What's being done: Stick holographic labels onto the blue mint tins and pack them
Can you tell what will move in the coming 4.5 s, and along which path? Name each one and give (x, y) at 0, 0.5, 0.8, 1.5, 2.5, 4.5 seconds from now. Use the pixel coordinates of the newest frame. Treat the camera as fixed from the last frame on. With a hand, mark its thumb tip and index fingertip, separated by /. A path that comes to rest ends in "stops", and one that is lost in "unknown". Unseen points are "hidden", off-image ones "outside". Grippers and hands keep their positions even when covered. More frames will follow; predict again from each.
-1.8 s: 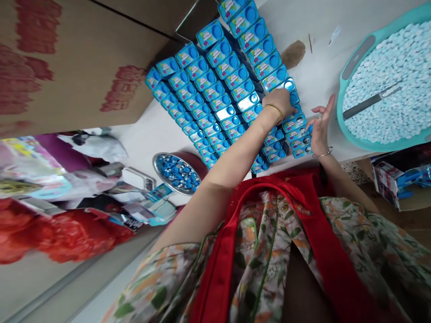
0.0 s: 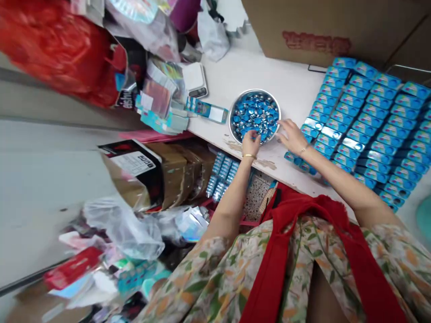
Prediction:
left hand: (259, 137)/(258, 133) (244, 128)/(245, 129) (248, 126)/(248, 122) (258, 125)/(256, 123) (346, 160)/(344, 157) (337, 171)/(337, 167)
right hand: (276, 133)/(274, 123) (252, 107)/(252, 111) (246, 101)/(245, 102) (262, 125)/(264, 123) (359, 168)/(343, 171) (340, 173)/(342, 171)

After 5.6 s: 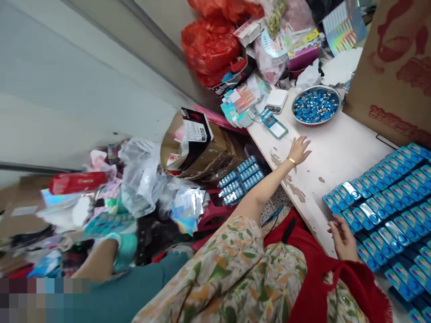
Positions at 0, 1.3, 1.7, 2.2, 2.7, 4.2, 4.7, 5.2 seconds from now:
holographic label sheet: hidden (293, 166) (345, 241) (338, 223) (390, 252) (404, 243) (403, 244) (414, 251)
left hand: (309, 151)/(309, 141) (281, 213)/(288, 205) (318, 221)/(323, 212) (354, 216)/(350, 217) (416, 240)/(409, 240) outside/(429, 238) outside/(426, 237) outside
right hand: (332, 226)/(332, 217) (291, 173)/(298, 173) (339, 266)/(346, 245) (367, 240)/(364, 235) outside/(430, 267) outside/(430, 241) stops

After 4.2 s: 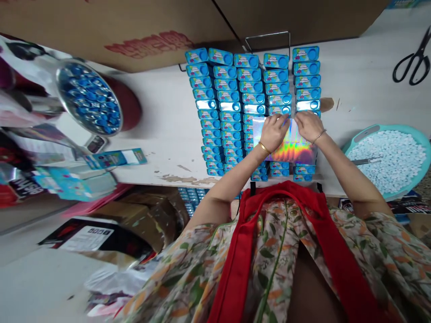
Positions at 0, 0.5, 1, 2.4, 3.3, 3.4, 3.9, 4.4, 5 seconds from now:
holographic label sheet: (284, 141) (284, 142) (286, 144) (284, 147) (286, 144) (288, 142) (292, 136) (290, 129) (290, 129)
holographic label strip: hidden hidden hidden hidden hidden hidden hidden (293, 96) (313, 68)
left hand: (288, 126)/(291, 123) (289, 121)/(290, 122) (288, 143)/(286, 145) (300, 56)/(295, 58) (284, 125)/(278, 128) (286, 123)/(283, 124) (290, 128)/(290, 129) (287, 95)/(281, 102) (304, 67)/(300, 74)
right hand: (296, 118)/(295, 122) (294, 118)/(294, 123) (293, 120)/(293, 123) (318, 52)/(315, 63) (288, 123)/(289, 125) (289, 120)/(290, 126) (294, 111)/(296, 118) (303, 104)/(298, 112) (320, 63)/(320, 76)

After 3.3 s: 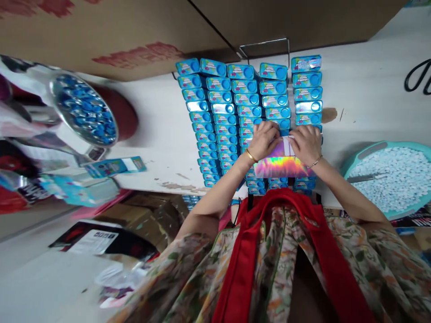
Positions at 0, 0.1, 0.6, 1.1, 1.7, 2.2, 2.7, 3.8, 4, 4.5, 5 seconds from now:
holographic label sheet: (286, 157) (288, 155) (291, 150) (289, 146) stops
holographic label strip: hidden hidden hidden (291, 118) (315, 80) (311, 80) stops
holographic label strip: hidden hidden hidden hidden hidden hidden hidden (283, 125) (301, 108) (317, 92) (311, 94)
left hand: (283, 139)/(277, 140) (286, 136)/(282, 136) (289, 142)/(290, 142) (284, 113)/(279, 118) (306, 76)/(302, 84) (310, 76)/(298, 66) (280, 128)/(274, 124) (275, 117)/(271, 122) (292, 100)/(286, 108) (307, 89)/(303, 95) (308, 89)/(300, 89)
right hand: (287, 137)/(288, 137) (288, 134)/(289, 138) (295, 123)/(296, 129) (303, 123)/(298, 127) (324, 72)/(323, 85) (320, 77)/(316, 84) (298, 117)/(298, 117) (297, 128)/(292, 128) (312, 105)/(311, 116) (325, 86)/(324, 95) unknown

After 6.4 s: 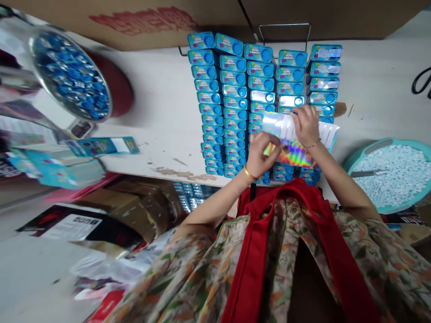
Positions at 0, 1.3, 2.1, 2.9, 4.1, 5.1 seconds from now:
holographic label sheet: (298, 140) (294, 144) (298, 143) (301, 149) (301, 149) (302, 157)
holographic label strip: hidden hidden hidden (290, 135) (322, 111) (324, 112)
left hand: (284, 144)/(278, 147) (319, 98)/(313, 95) (282, 121)/(278, 122) (285, 130)/(274, 133) (322, 106)/(317, 104) (278, 150)/(278, 149)
right hand: (293, 114)/(290, 115) (333, 99)/(327, 102) (282, 119)/(283, 124) (303, 135)/(297, 136) (333, 112)/(331, 115) (287, 129)/(287, 134)

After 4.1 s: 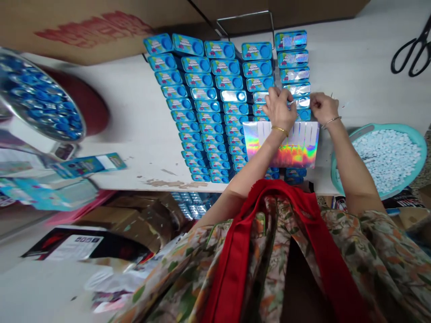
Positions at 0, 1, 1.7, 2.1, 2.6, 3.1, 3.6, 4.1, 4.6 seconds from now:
holographic label sheet: (281, 144) (286, 153) (283, 152) (283, 152) (283, 152) (286, 153) (286, 160) (284, 164) (277, 165)
holographic label strip: hidden hidden (290, 134) (305, 115) (303, 115) (300, 115) stops
left hand: (300, 96)/(295, 95) (259, 148)/(260, 147) (286, 125)/(279, 131) (300, 109)/(294, 114) (302, 108)/(295, 109) (255, 134)/(251, 133) (251, 145)/(254, 145) (249, 150)/(252, 151) (231, 160)/(231, 161)
right hand: (315, 102)/(314, 105) (267, 125)/(269, 130) (302, 126)/(304, 134) (315, 106)/(315, 112) (310, 110)/(309, 114) (267, 129)/(269, 128) (257, 135)/(259, 141) (253, 139)/(257, 145) (261, 148)/(257, 149)

